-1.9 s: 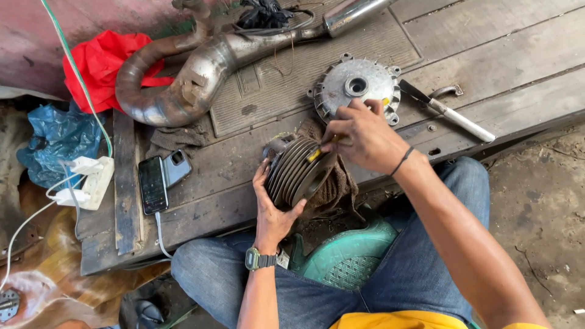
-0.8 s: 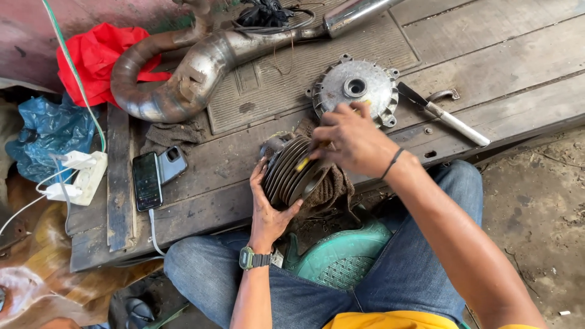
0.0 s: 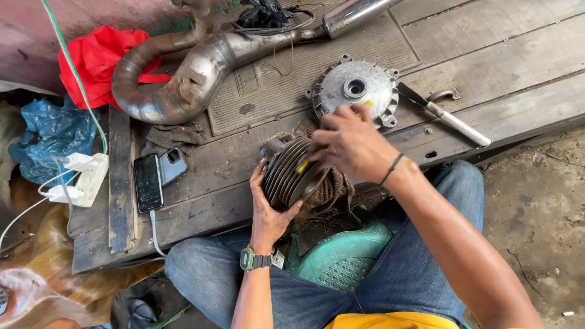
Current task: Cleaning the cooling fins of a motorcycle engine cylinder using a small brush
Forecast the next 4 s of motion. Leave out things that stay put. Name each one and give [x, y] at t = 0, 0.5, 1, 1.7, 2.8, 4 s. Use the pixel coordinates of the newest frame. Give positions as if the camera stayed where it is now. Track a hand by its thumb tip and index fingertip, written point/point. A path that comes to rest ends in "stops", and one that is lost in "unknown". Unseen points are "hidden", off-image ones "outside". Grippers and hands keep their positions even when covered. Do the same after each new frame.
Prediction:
small yellow brush: [334, 138] [335, 147] [324, 154] [312, 171] [328, 148] [317, 162]
right hand: [313, 160]/[318, 152] [315, 164]/[323, 159] [305, 180]/[310, 170] [290, 195]/[295, 187] [308, 170]/[312, 164] [290, 189]/[302, 177]

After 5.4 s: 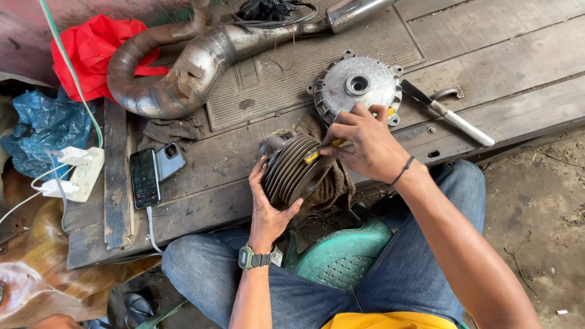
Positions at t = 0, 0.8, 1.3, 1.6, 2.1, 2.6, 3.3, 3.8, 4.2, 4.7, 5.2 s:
finned metal engine cylinder: [295, 168] [292, 170] [288, 170] [293, 170] [288, 168] [292, 169] [280, 172] [287, 171] [296, 169] stops
small yellow brush: [344, 139] [338, 139] [323, 151] [335, 140] [320, 152] [335, 138] [313, 157] [326, 145] [347, 126] [341, 127] [332, 129]
right hand: [322, 152]/[328, 148] [313, 161]/[320, 153] [301, 176]/[306, 168] [313, 159]/[319, 153] [300, 172]/[304, 166] [314, 157]/[322, 152] [291, 182]/[294, 171] [299, 168]/[311, 157] [323, 149]/[331, 138] [317, 149]/[326, 139] [311, 154]/[318, 145]

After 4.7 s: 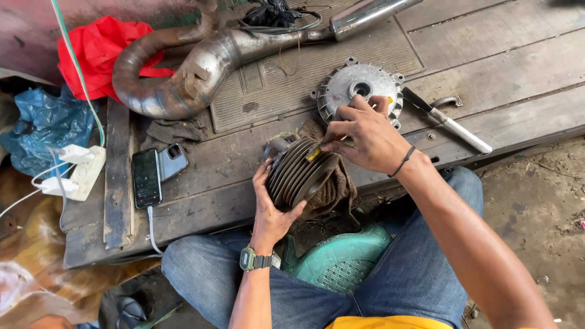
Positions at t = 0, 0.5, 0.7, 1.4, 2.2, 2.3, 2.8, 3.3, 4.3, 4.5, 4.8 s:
finned metal engine cylinder: [300, 171] [300, 169] [288, 171] [298, 171] [287, 172] [293, 171] [298, 171] [293, 171] stops
small yellow brush: [347, 131] [339, 132] [320, 152] [340, 135] [314, 149] [326, 138] [343, 128] [327, 138] [334, 128] [312, 147] [323, 136]
right hand: [323, 151]/[332, 142] [317, 156]/[324, 148] [295, 177]/[301, 167] [315, 157]/[324, 149] [292, 172]/[298, 164] [303, 162]/[309, 152] [319, 149]/[326, 138] [306, 156]/[313, 152] [313, 149]/[320, 139] [291, 171]/[296, 164] [303, 159]/[310, 151]

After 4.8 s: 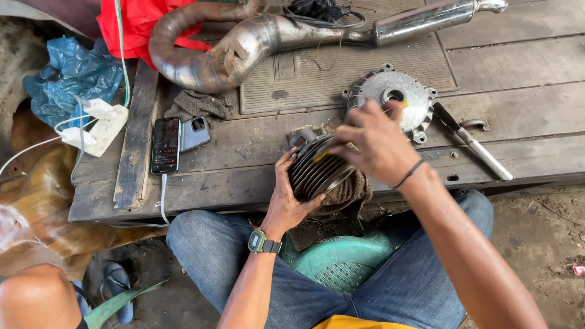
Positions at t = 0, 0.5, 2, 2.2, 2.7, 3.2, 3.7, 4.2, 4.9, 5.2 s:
finned metal engine cylinder: [318, 165] [321, 165] [319, 167] [307, 171] [317, 167] [319, 166] [323, 166] [318, 166] [324, 166] [333, 162]
small yellow brush: [357, 133] [368, 125] [357, 130] [327, 151] [350, 133] [355, 130] [369, 118] [349, 132] [393, 123] [470, 172]
left hand: [325, 192]/[298, 156] [325, 194]/[297, 157] [326, 194]/[293, 154] [324, 193]/[299, 157] [325, 194]/[298, 156] [326, 194]/[297, 156] [326, 194]/[298, 156] [326, 193]/[297, 156] [325, 198]/[297, 155] [329, 197]/[316, 153]
right hand: [333, 153]/[341, 147] [344, 143]/[352, 135] [330, 153]/[339, 144] [301, 174]/[309, 164] [325, 158]/[331, 148] [328, 151]/[336, 142] [343, 135]/[352, 131] [320, 154]/[327, 144] [368, 129]/[374, 122] [466, 164]/[458, 169]

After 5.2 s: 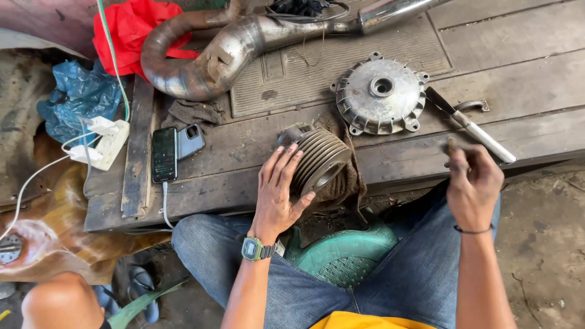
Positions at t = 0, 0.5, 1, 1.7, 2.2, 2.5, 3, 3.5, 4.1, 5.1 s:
finned metal engine cylinder: [315, 159] [319, 148] [306, 119] [305, 125] [349, 233] [335, 212] [319, 154] [314, 154] stops
small yellow brush: [462, 158] [435, 199] [426, 199] [428, 195] [430, 191] [430, 192] [417, 194] [418, 187] [372, 174] [367, 159]
left hand: [314, 194]/[299, 152] [293, 160]/[312, 127] [274, 136]/[303, 119] [281, 129]/[299, 119] [78, 302]/[102, 299] [25, 276]/[60, 256] [325, 179]/[295, 141] [305, 186]/[290, 137] [300, 181]/[289, 133] [307, 180]/[278, 141]
right hand: [456, 150]/[449, 156] [449, 185]/[429, 192] [443, 183]/[425, 193] [446, 181]/[427, 192] [440, 181]/[431, 189] [438, 185]/[436, 176] [414, 200]/[413, 184] [416, 202]/[412, 184] [385, 187]/[376, 173] [376, 163]/[369, 159]

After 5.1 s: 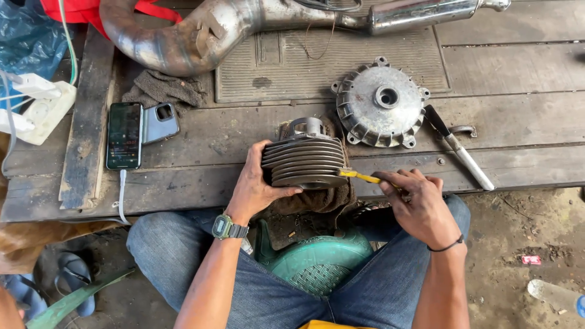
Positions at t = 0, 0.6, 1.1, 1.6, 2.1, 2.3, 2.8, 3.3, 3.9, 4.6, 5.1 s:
small yellow brush: [371, 179] [350, 181] [362, 179] [347, 193] [319, 192] [329, 188] [333, 157] [334, 164] [326, 172] [310, 180] [315, 179]
left hand: [300, 190]/[271, 142] [301, 189]/[272, 144] [300, 189]/[272, 143] [298, 193]/[269, 143] [303, 193]/[269, 149] [304, 188]/[268, 145] [301, 180]/[259, 146] [283, 232]/[251, 188] [242, 292]/[238, 291] stops
right hand: [381, 185]/[372, 178] [366, 191]/[357, 180] [374, 189]/[368, 180] [348, 199]/[353, 197] [331, 198]/[332, 193] [337, 195]/[335, 190] [338, 187]/[335, 164] [335, 195]/[333, 177] [331, 200]/[332, 182] [324, 199]/[320, 181] [333, 196]/[329, 179]

